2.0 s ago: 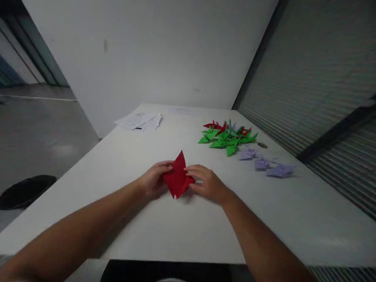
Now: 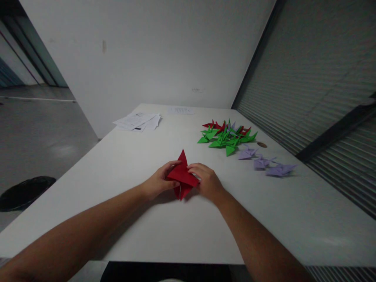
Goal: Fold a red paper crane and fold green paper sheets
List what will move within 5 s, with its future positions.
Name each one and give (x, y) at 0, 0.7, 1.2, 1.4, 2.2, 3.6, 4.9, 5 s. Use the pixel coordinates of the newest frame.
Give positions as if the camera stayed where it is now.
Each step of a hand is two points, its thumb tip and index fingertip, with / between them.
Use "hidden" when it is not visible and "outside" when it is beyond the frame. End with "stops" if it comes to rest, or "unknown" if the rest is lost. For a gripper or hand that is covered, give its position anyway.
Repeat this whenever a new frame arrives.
partly folded red origami paper: (183, 175) (182, 175) (182, 175) (181, 175) (181, 174) (182, 187) stops
left hand: (180, 185)/(183, 164) (177, 177)/(179, 171) (176, 179)/(177, 172) (175, 177)/(177, 173) (172, 176)/(172, 171) (173, 182)/(179, 175) stops

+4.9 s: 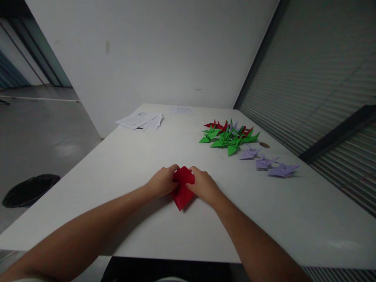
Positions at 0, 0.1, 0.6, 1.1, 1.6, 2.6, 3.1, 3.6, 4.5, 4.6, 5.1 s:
left hand: (177, 183)/(179, 176) (177, 183)/(179, 176) (177, 183)/(180, 173) (173, 197)/(182, 196) (171, 196)/(182, 192) (174, 199)/(185, 191) (176, 201)/(185, 191) (176, 201)/(185, 191) (170, 198)/(186, 195) (170, 198)/(187, 195) (171, 201)/(188, 199)
right hand: (188, 184)/(187, 176) (188, 184)/(187, 175) (188, 184)/(188, 176) (189, 184)/(188, 173) (191, 186)/(190, 176) (192, 188)/(188, 175) (194, 183)/(186, 176) (195, 185)/(188, 178) (200, 188)/(190, 186) (197, 188)/(190, 185) (193, 189)/(191, 180)

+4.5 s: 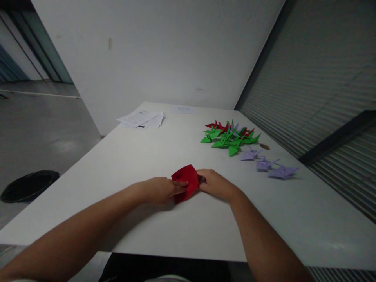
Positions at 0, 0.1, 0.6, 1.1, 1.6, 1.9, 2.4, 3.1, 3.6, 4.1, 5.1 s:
left hand: (172, 196)/(188, 194) (172, 196)/(188, 194) (173, 199)/(189, 197) (172, 197)/(188, 198) (172, 196)/(188, 198) (172, 194)/(188, 197) (170, 197)/(185, 200) (173, 194)/(186, 196) (172, 198)/(183, 206) stops
right hand: (201, 187)/(192, 185) (199, 187)/(192, 184) (194, 188)/(192, 179) (202, 187)/(200, 170) (199, 194)/(192, 193) (199, 191)/(196, 193) (191, 187)/(195, 190) (191, 188)/(193, 188) (200, 186)/(198, 187) (200, 186)/(204, 186) (198, 175)/(199, 173)

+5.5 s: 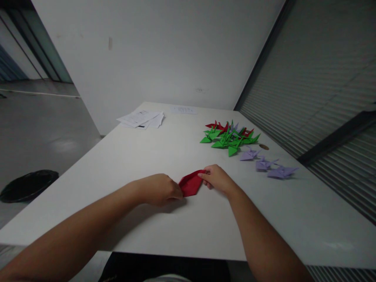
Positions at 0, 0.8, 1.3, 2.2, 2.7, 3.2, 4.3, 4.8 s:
partly folded red origami paper: (190, 184) (185, 175) (184, 171) (183, 172) (183, 172) (183, 173) (186, 182) (188, 182)
left hand: (175, 200)/(180, 205) (183, 201)/(186, 184) (178, 196)/(182, 180) (173, 190)/(181, 181) (175, 190)/(181, 181) (178, 191)/(181, 179) (179, 203)/(189, 192) (178, 210)/(190, 192)
right hand: (199, 175)/(202, 180) (200, 177)/(202, 181) (206, 171)/(205, 175) (194, 193)/(190, 185) (197, 195)/(193, 187) (195, 199)/(189, 187) (195, 181)/(188, 181) (195, 183)/(189, 183)

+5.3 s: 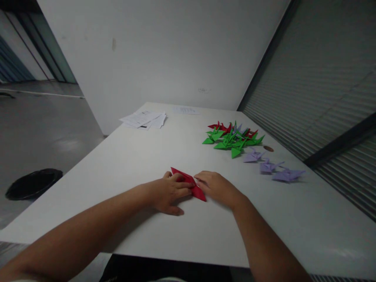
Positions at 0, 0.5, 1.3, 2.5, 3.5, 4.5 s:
left hand: (181, 215)/(192, 195) (183, 186)/(182, 184) (175, 182)/(177, 185) (179, 188)/(186, 181) (180, 202)/(189, 181) (171, 208)/(187, 189)
right hand: (197, 182)/(193, 184) (198, 181)/(196, 184) (198, 179)/(197, 182) (207, 177)/(196, 171) (188, 196)/(186, 174) (199, 178)/(200, 166)

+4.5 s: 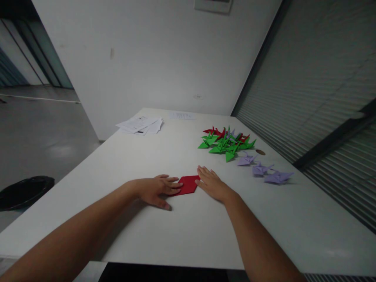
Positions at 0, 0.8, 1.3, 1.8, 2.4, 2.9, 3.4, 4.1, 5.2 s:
partly folded red origami paper: (187, 185) (187, 183) (188, 183) (190, 178) (188, 178) (188, 178) (188, 179) (182, 183) (178, 172)
left hand: (168, 211)/(184, 192) (167, 205)/(178, 199) (168, 205)/(175, 200) (177, 205)/(181, 196) (177, 198)/(185, 192) (176, 198)/(185, 190) (176, 196)/(183, 192) (180, 194)/(182, 179) (176, 180)/(174, 175)
right hand: (195, 181)/(196, 169) (197, 174)/(198, 166) (199, 173)/(199, 167) (201, 170)/(197, 163) (189, 186)/(184, 174) (197, 183)/(194, 169) (197, 180)/(193, 170) (192, 179)/(185, 178) (177, 177)/(176, 174)

